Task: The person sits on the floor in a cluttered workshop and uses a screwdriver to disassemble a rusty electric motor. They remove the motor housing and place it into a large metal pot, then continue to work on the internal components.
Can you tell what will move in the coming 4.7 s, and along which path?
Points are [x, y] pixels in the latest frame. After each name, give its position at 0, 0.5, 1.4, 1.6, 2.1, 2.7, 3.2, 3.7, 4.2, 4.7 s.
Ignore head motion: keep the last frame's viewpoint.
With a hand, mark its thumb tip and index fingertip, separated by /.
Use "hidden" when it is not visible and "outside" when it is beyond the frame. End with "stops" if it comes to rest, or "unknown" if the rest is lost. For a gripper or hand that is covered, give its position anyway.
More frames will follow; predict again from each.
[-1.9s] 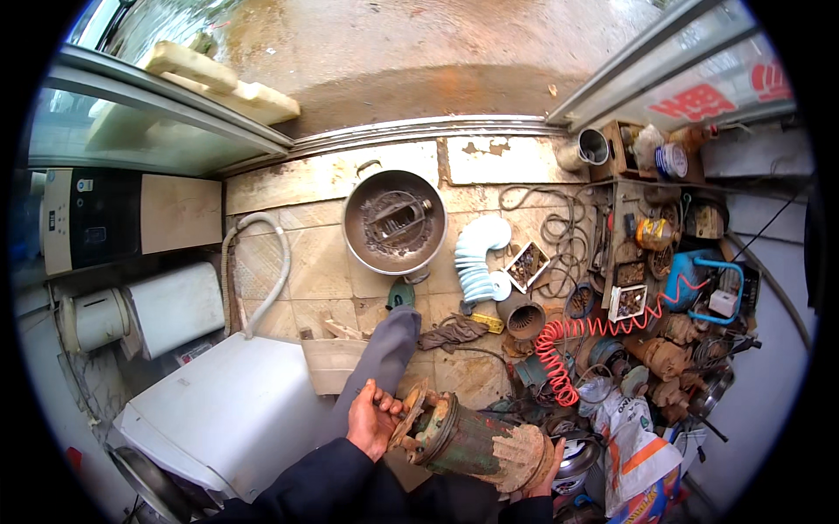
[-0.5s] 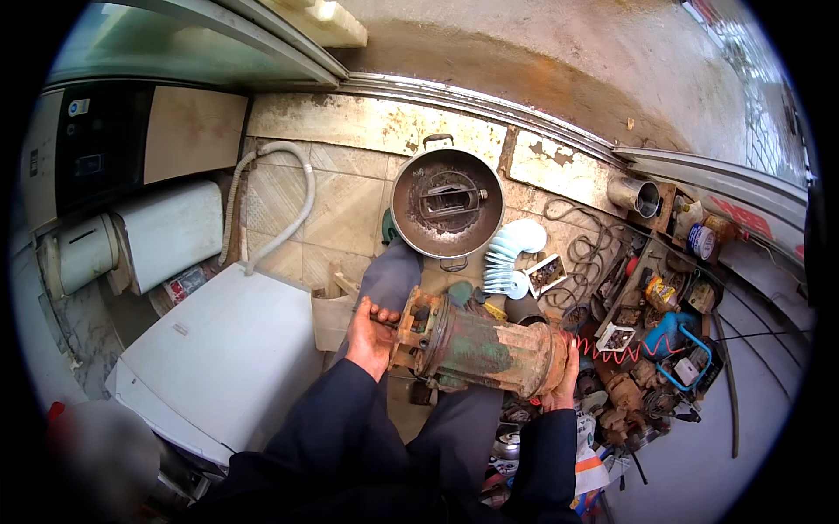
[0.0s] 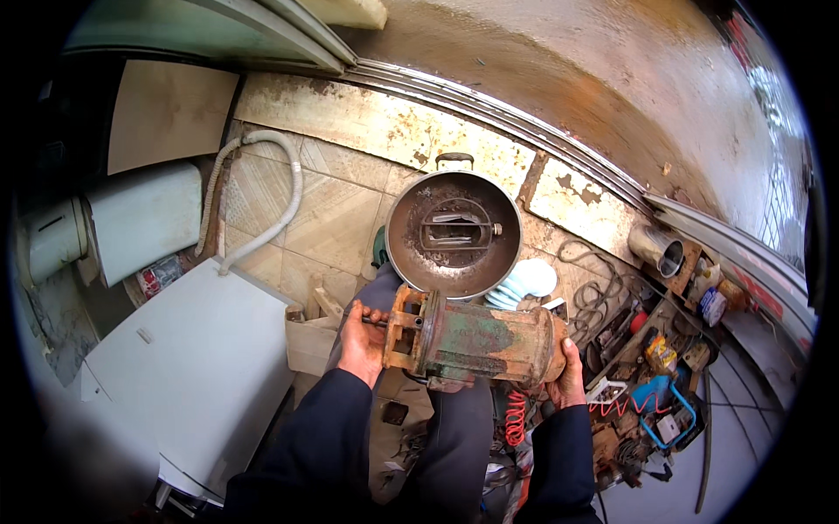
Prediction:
rusty green electric motor: [477, 341] [486, 302] [495, 280] [495, 277] [499, 273] [506, 267] stops
left hand: [355, 299]/[365, 313] [378, 280]/[390, 288] [400, 273]/[408, 276] [401, 270]/[411, 273] [404, 272]/[415, 273] [409, 265]/[420, 265] stops
right hand: [569, 338]/[548, 325] [563, 281]/[539, 280] [563, 246]/[542, 257] [561, 241]/[541, 256] [564, 233]/[544, 258] [568, 225]/[556, 256] [568, 220]/[549, 246] [568, 227]/[551, 237] stops

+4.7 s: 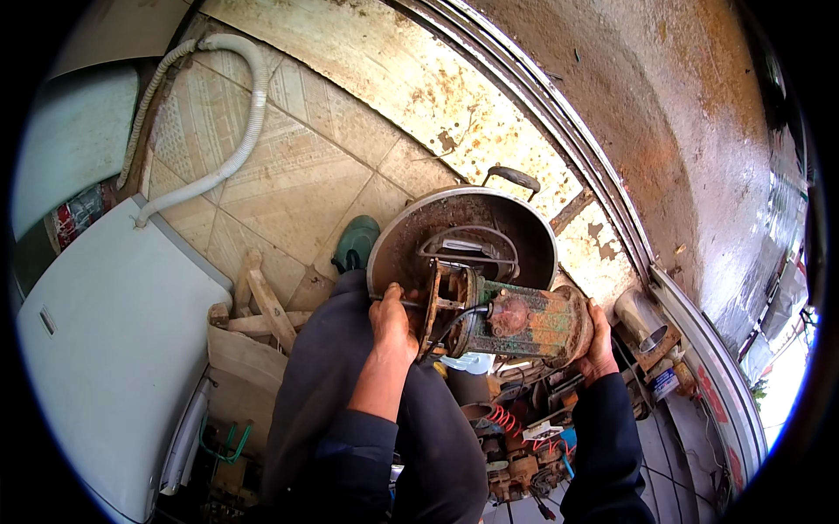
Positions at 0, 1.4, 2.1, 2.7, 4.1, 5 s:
rusty green electric motor: [510, 320] [503, 314] [505, 320] [507, 302] [511, 320] [511, 320]
right hand: [594, 300]/[569, 298] [586, 289]/[563, 288] [599, 305]/[579, 300] [591, 317]/[587, 311] [563, 473]/[597, 462] [500, 449]/[533, 439]

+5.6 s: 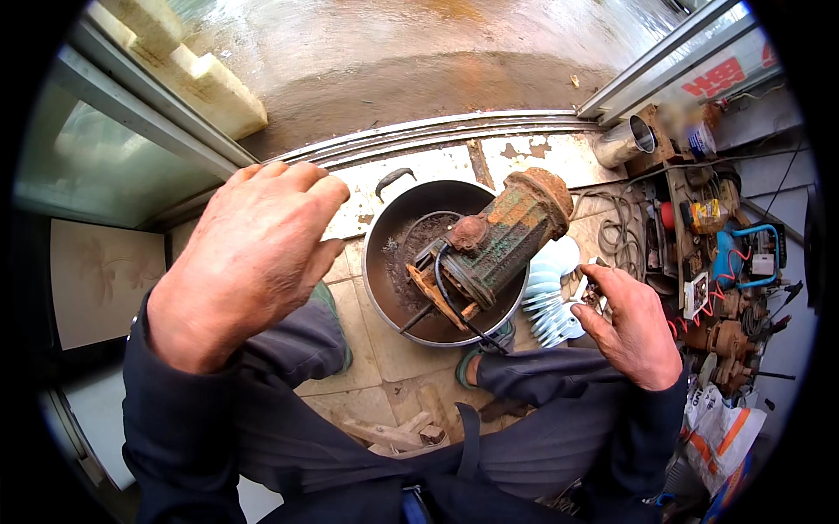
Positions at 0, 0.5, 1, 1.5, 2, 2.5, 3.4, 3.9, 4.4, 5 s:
rusty green electric motor: [492, 245] [492, 245] [492, 245] [492, 245] [498, 244] [522, 257] [529, 261] [525, 261] [513, 257] [506, 251]
left hand: [322, 245]/[329, 201] [324, 240]/[327, 199] [324, 245]/[326, 207] [392, 322]/[375, 291] [443, 333]/[432, 316] [443, 330]/[435, 327] [446, 330]/[440, 332] [440, 325]/[435, 326] [434, 317]/[429, 320] [429, 313]/[423, 315]
right hand: [581, 310]/[589, 270] [580, 314]/[592, 281] [578, 308]/[592, 286] [576, 227]/[589, 204] [602, 178]/[587, 196] [582, 166]/[560, 188] [571, 172]/[556, 192] [568, 161]/[554, 183] [551, 152]/[540, 175] [542, 149]/[532, 171]

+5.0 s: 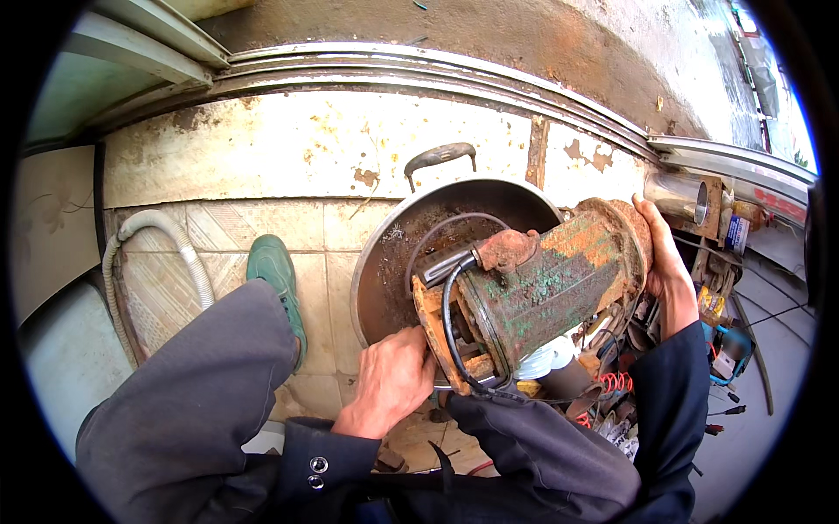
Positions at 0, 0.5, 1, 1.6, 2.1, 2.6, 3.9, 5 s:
rusty green electric motor: [540, 290] [539, 288] [535, 281] [565, 324] stops
left hand: [428, 352]/[419, 351] [427, 353]/[417, 347] [408, 355]/[400, 328] unknown
right hand: [640, 195]/[611, 207] [647, 194]/[613, 208] [734, 358]/[726, 324] [638, 449]/[650, 432] [596, 447]/[617, 430] [584, 442]/[608, 415] [589, 450]/[610, 432] [641, 455]/[663, 440]

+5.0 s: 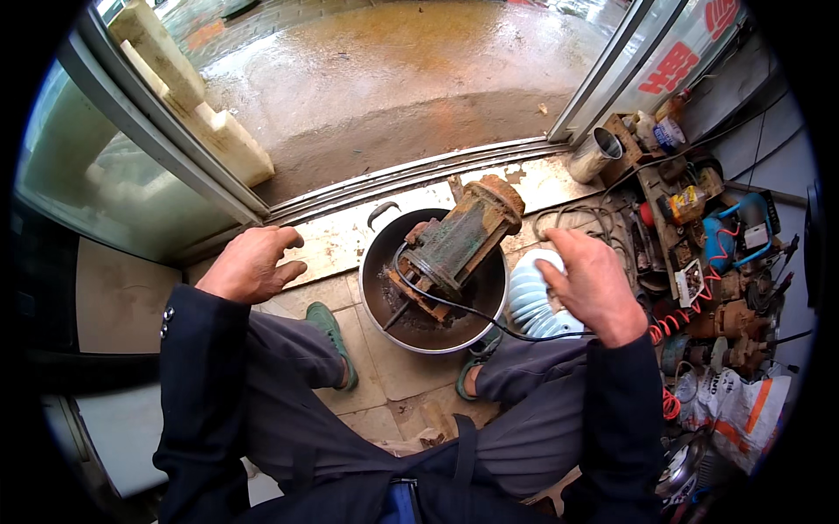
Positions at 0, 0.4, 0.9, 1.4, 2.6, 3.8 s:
left hand: [298, 267]/[293, 245] [297, 267]/[293, 248] [303, 271]/[299, 248] [317, 274]/[305, 257] [311, 269]/[301, 251] [320, 285]/[311, 268]
right hand: [540, 271]/[556, 254] [535, 274]/[544, 256] [532, 285]/[548, 272] [518, 293]/[534, 279] [503, 295]/[520, 281] [494, 314]/[505, 294]

